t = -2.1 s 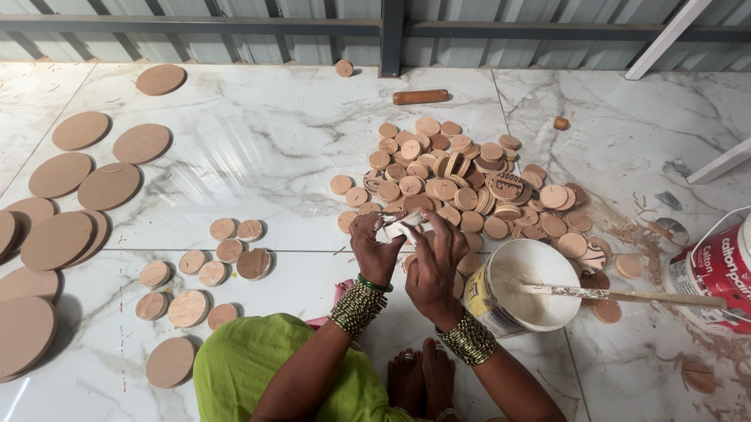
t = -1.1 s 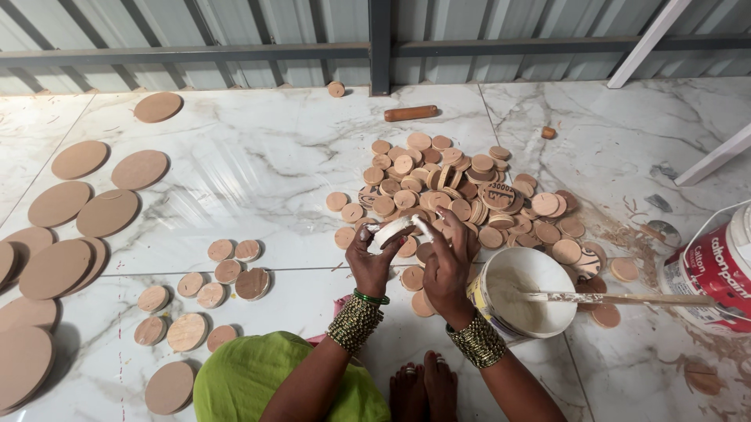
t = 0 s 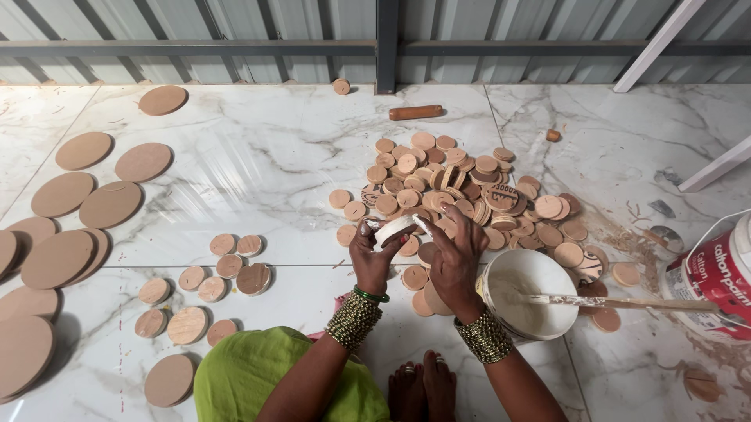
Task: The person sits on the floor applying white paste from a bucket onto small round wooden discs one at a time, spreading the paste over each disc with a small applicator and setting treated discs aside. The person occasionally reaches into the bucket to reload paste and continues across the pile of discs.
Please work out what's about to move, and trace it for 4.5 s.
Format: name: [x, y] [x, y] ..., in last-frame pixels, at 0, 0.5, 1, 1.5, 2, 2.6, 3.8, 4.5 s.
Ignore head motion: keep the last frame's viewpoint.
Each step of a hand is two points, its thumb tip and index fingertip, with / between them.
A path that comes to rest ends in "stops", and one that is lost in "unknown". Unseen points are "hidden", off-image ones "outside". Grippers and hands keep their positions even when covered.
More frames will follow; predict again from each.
small wooden disc with white-coated rim: [395, 230] [394, 234] [392, 233] [398, 242] [400, 242] [403, 243] [403, 239] [402, 235]
right hand: [443, 247]/[422, 217] [437, 247]/[410, 222] [511, 243]/[494, 223] [523, 299]/[505, 293] [504, 300]/[490, 294] [538, 288]/[525, 279] [440, 253]/[434, 224] [445, 256]/[438, 225]

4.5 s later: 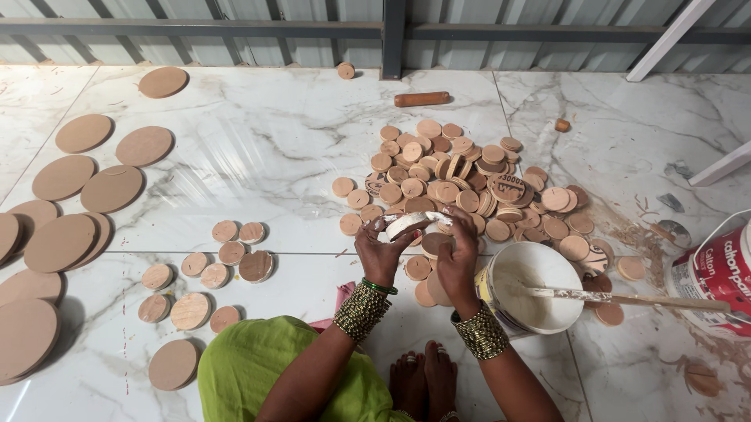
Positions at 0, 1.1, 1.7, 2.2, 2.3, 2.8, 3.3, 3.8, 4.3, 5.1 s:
left hand: [415, 232]/[394, 222] [414, 233]/[398, 221] [413, 227]/[397, 217] [407, 228]/[392, 220] [407, 228]/[392, 220] [408, 231]/[393, 221] [415, 235]/[403, 225] [410, 233]/[386, 194] [410, 237]/[382, 192] [407, 230]/[386, 205]
right hand: [448, 247]/[442, 216] [448, 244]/[443, 214] [442, 247]/[433, 216] [427, 253]/[414, 221] [430, 254]/[414, 223] [426, 256]/[410, 229] [438, 255]/[422, 226] [436, 249]/[416, 225] [439, 247]/[413, 223] [441, 245]/[417, 218]

